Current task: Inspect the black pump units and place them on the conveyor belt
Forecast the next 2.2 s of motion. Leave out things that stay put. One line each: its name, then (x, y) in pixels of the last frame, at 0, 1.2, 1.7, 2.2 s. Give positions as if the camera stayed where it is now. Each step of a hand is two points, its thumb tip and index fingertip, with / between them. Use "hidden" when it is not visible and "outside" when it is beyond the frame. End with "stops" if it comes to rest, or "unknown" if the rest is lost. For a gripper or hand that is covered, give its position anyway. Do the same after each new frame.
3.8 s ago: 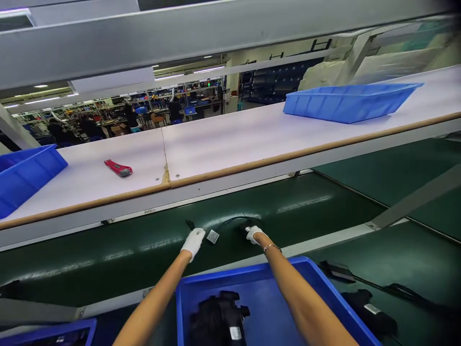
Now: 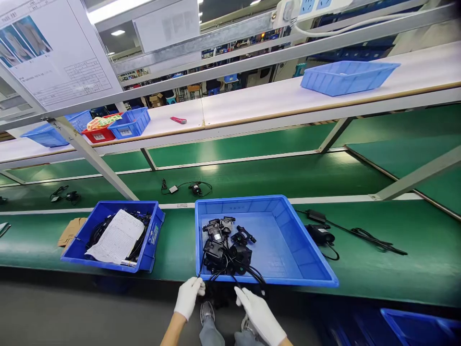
black pump with cable and silver box: (240, 258) (224, 252) (264, 256) (258, 262)
left hand: (202, 277)/(203, 288) (191, 253)/(192, 265) (192, 259)/(196, 268) (255, 325)/(264, 324)

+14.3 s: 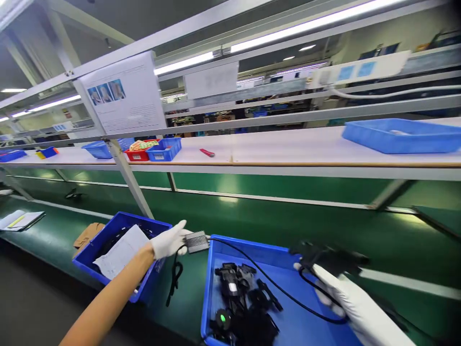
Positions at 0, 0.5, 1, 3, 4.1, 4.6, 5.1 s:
black pump with cable and silver box: (324, 261) (217, 181) (199, 194) (97, 251) stops
black pump with white label: (231, 284) hidden hidden (241, 303) (198, 345) (197, 345) outside
left hand: (191, 227)/(199, 246) (195, 199)/(193, 197) (198, 243)/(200, 240) unknown
right hand: (311, 264)/(310, 281) (230, 201)/(235, 202) (209, 210)/(212, 210) (233, 307)/(224, 317) unknown

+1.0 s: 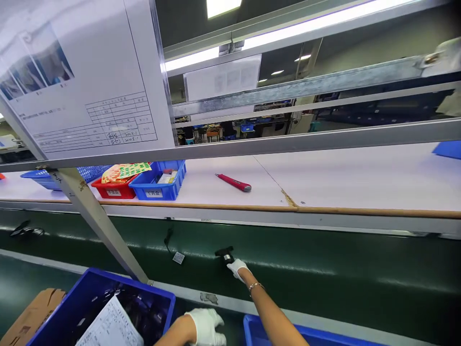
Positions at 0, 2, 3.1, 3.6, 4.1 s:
right hand: (226, 257)/(229, 255) outside unknown

